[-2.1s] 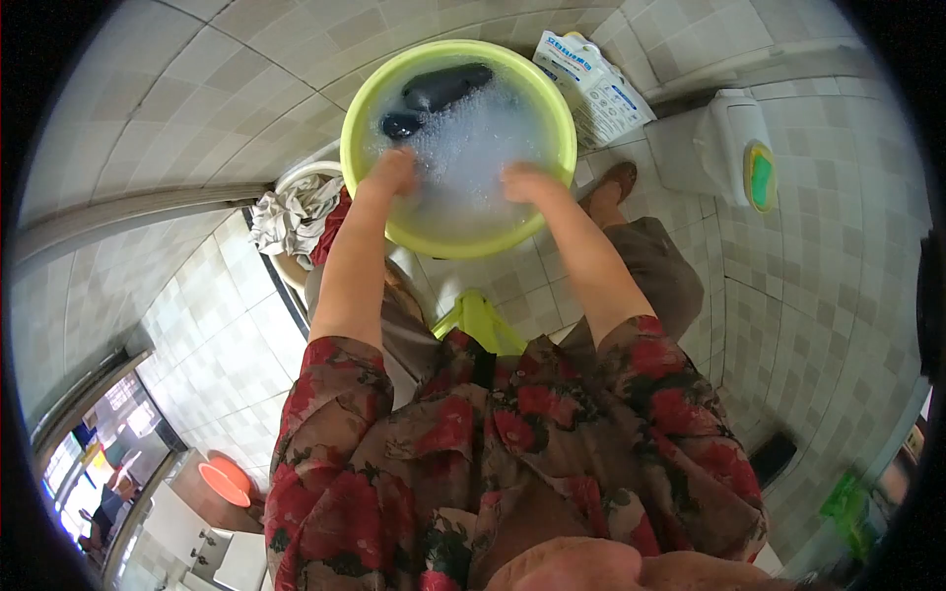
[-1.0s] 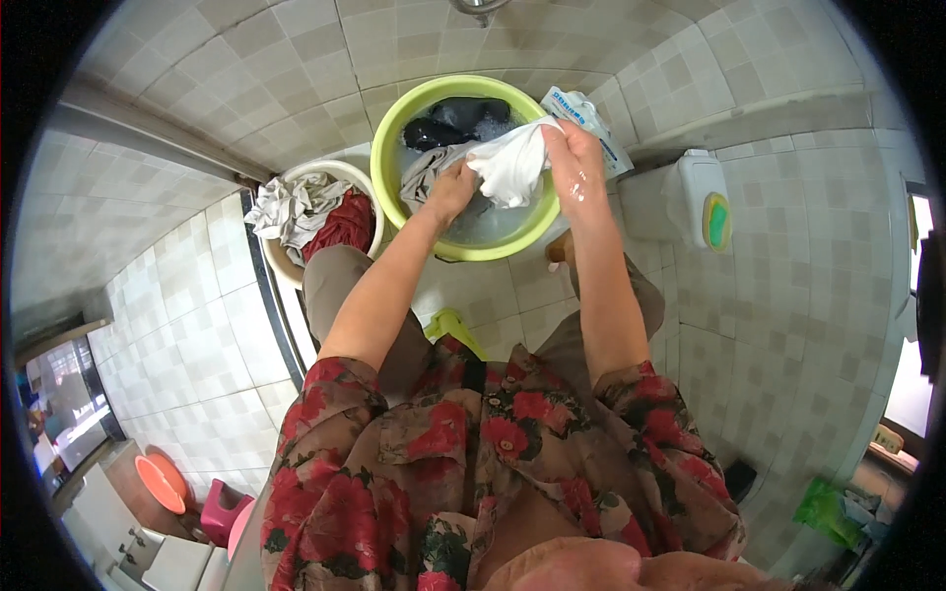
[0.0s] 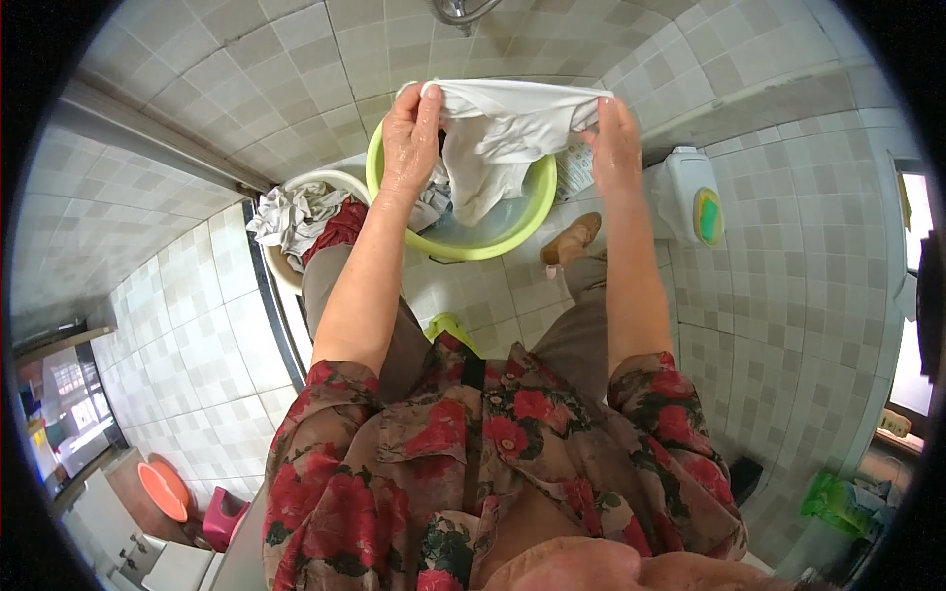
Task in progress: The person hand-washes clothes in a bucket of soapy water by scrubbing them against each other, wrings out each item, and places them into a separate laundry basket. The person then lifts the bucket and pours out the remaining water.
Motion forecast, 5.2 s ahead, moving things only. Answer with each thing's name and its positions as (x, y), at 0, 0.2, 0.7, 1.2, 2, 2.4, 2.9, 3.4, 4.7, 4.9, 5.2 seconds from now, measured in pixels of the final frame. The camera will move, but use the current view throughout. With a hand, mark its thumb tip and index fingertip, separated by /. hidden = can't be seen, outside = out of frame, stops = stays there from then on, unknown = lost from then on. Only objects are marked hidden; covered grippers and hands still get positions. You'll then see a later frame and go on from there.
white garment: (503, 133) (518, 121) (503, 135) (461, 144) (524, 101) (488, 176) (458, 198) hidden (478, 198) (441, 186) (442, 188)
left hand: (435, 90)/(446, 93) (427, 88)/(431, 86) (422, 106)/(410, 97) (445, 128)/(447, 121) (431, 80)/(446, 67) (443, 153)/(428, 135) (456, 229)/(443, 173) (429, 233)/(430, 226) (454, 192)/(456, 169) (441, 209)/(440, 180) (455, 204)/(455, 182)
right hand: (603, 97)/(579, 94) (634, 71)/(598, 60) (562, 78)/(558, 89) (484, 154)/(497, 123) (662, 72)/(647, 47) (546, 140)/(538, 123) (471, 221)/(475, 184) (481, 229)/(481, 230) (507, 174)/(505, 166) (466, 216)/(459, 195) (458, 206)/(459, 194)

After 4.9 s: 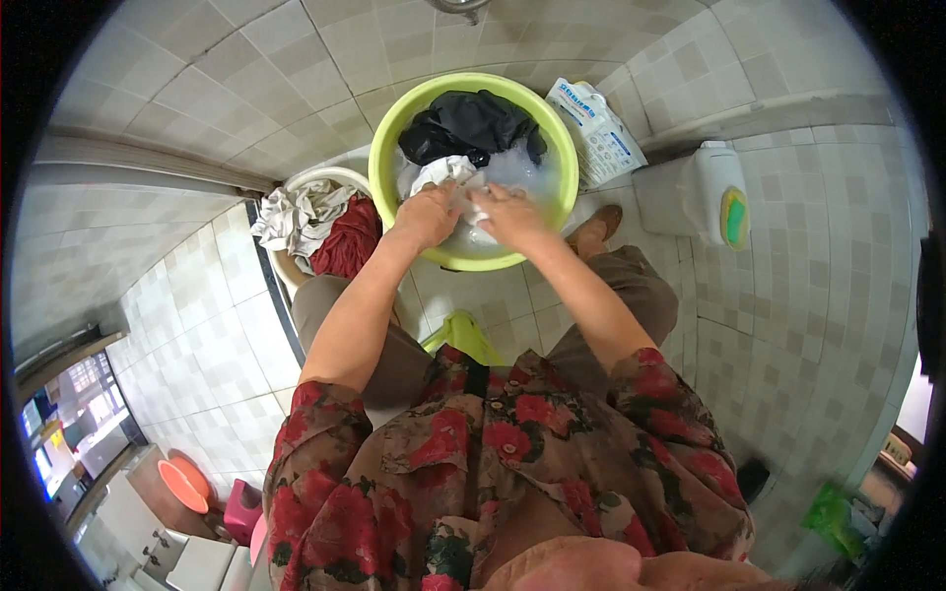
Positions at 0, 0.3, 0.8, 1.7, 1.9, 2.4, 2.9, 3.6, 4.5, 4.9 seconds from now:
white garment: (455, 185) (457, 183) (515, 173) (489, 193) (486, 180) (541, 122) (505, 137) (562, 124) (541, 176) (544, 163)
left hand: (456, 211)/(454, 179) (470, 204)/(471, 179) (465, 145)/(475, 159) (462, 181)/(449, 152) (472, 182)/(462, 153) (504, 194)/(467, 112) (473, 127)/(462, 108) (461, 118)/(491, 141) (511, 151)/(499, 151) (496, 138)/(486, 145)
right hand: (483, 217)/(475, 193) (474, 200)/(475, 186) (534, 151)/(531, 134) (509, 206)/(501, 187) (498, 211)/(490, 196) (584, 127)/(579, 99) (571, 176)/(581, 154) (572, 118)/(566, 99) (526, 117)/(513, 128) (529, 111)/(538, 122)

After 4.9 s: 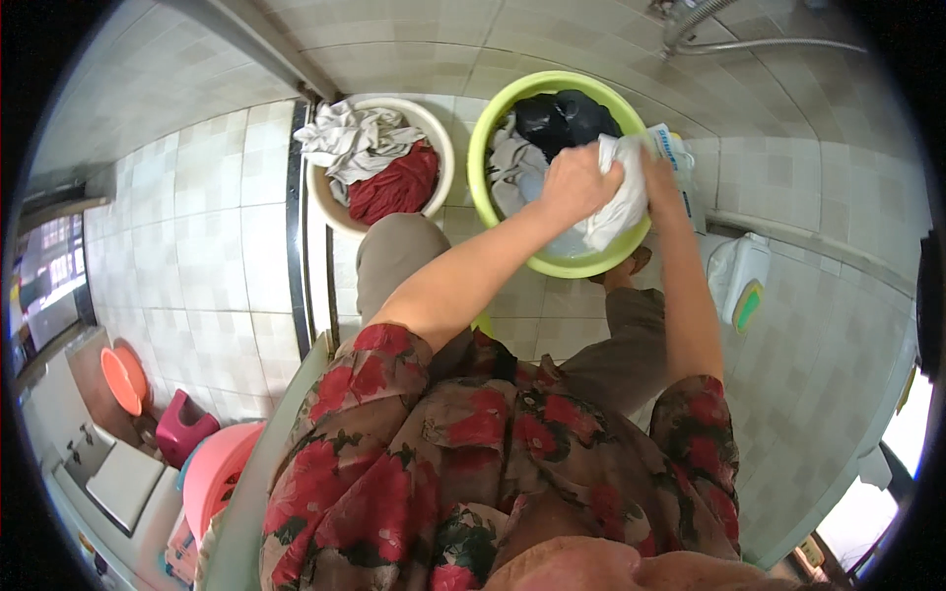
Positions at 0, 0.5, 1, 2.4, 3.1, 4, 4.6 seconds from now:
white garment: (619, 192) (412, 129) (371, 158) stops
green and blue patterned garment: hidden hidden hidden hidden (531, 149) (531, 149) (557, 161)
light grey trousers: (513, 163) (513, 163) (513, 163) (513, 163) (513, 163) (543, 203) (578, 223)
black garment: (563, 118) (563, 118) (563, 118) (573, 137) (580, 160) (575, 131) (575, 131)
left hand: (614, 162)/(596, 161) (349, 101)/(343, 118) (336, 141)/(335, 143) (575, 185)/(562, 156) (549, 146)/(530, 136) (523, 216)/(518, 183) (546, 205)/(537, 191)
right hand: (634, 144)/(631, 154) (468, 101)/(497, 78) (559, 189)/(561, 179) (552, 179)/(563, 152) (574, 172)/(577, 184) (543, 214)/(553, 187) (552, 206)/(554, 205)

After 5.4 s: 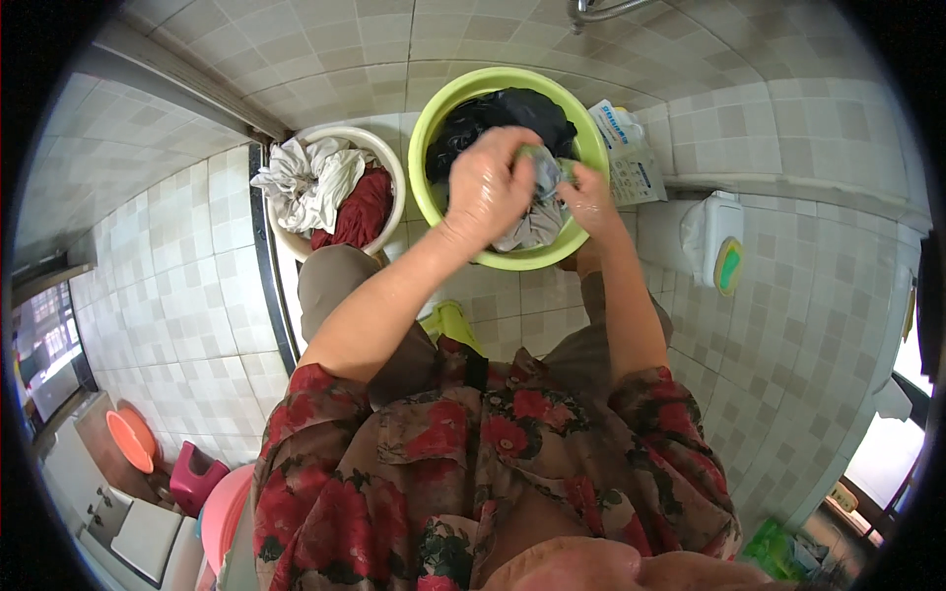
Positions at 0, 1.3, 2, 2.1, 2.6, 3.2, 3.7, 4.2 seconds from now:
green and blue patterned garment: (542, 173) hidden (590, 149) (601, 154) (580, 164) (542, 170) (548, 176) (547, 198)
black garment: (500, 118) (510, 123) (474, 137) stops
left hand: (526, 158)/(536, 145) (488, 149)/(483, 137) (543, 164)/(539, 110) (552, 148)/(555, 118) (558, 157)/(563, 131) (534, 104)/(553, 124) (531, 124)/(534, 136) (538, 143)/(533, 153)
right hand: (554, 186)/(552, 175) (455, 204)/(455, 191) (616, 135)/(614, 128) (624, 138)/(619, 127) (591, 156)/(598, 128) (563, 154)/(566, 145) (573, 137)/(561, 132) (573, 160)/(551, 157)

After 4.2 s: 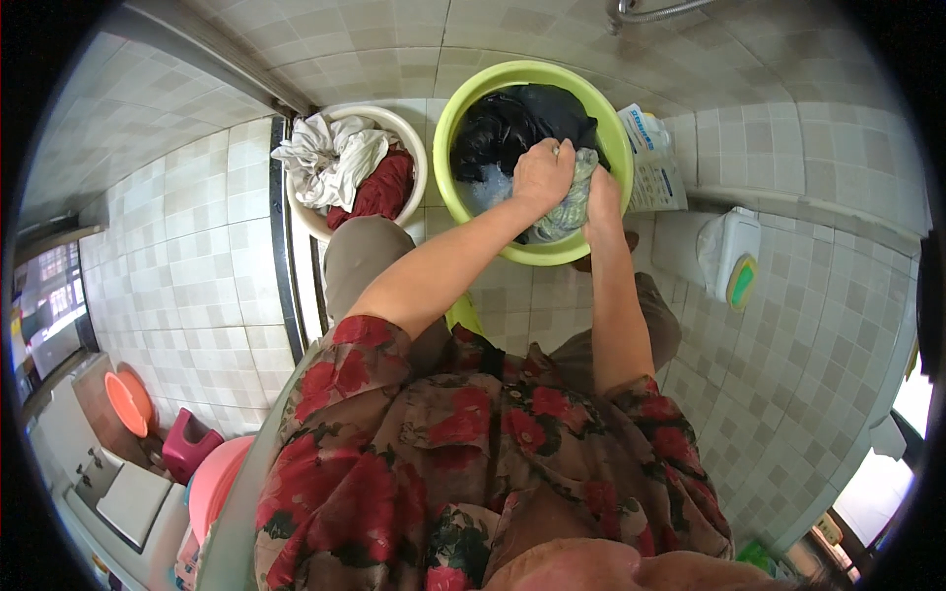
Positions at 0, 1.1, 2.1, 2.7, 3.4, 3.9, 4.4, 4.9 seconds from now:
green and blue patterned garment: (571, 195) (349, 165) stops
light grey trousers: (550, 208) (550, 208) hidden (570, 195) (604, 148) (546, 185) (498, 207) (511, 203)
black garment: (514, 124) (514, 124) (554, 122) (542, 118) stops
left hand: (567, 140)/(560, 149) (469, 127)/(453, 107) (519, 167)/(515, 139) (513, 188)/(513, 164) (540, 117)/(538, 114) (508, 175)/(500, 161) (493, 193)/(498, 171) (507, 185)/(503, 165)
right hand: (599, 160)/(577, 156) (552, 203)/(550, 188) (515, 219)/(524, 215) (611, 163)/(605, 162) (695, 130)/(691, 118) (577, 179)/(585, 132) (521, 224)/(511, 193) (528, 214)/(525, 208)

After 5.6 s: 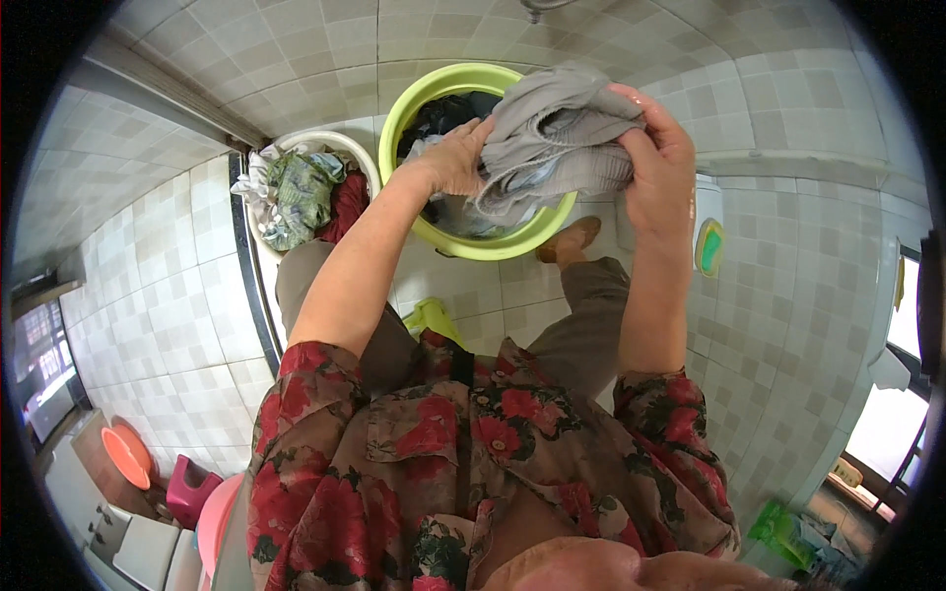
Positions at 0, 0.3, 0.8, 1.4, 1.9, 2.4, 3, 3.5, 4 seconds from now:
light grey trousers: (550, 140) (562, 127) (514, 141) (525, 145) (541, 125) (526, 134) (541, 180) (532, 129) (306, 165)
left hand: (485, 186)/(495, 118) (499, 129)/(513, 106) (515, 142)/(505, 127) (497, 91)/(505, 108) (477, 95)/(487, 95) (482, 96)/(491, 94) (547, 155)/(548, 137) (476, 94)/(476, 96) (285, 121)/(270, 115)
right hand: (618, 132)/(610, 92) (643, 135)/(646, 107) (485, 177)/(532, 115) (553, 143)/(536, 124) (598, 139)/(601, 113) (640, 139)/(585, 100) (547, 136)/(533, 140) (592, 94)/(583, 98) (355, 145)/(384, 111)

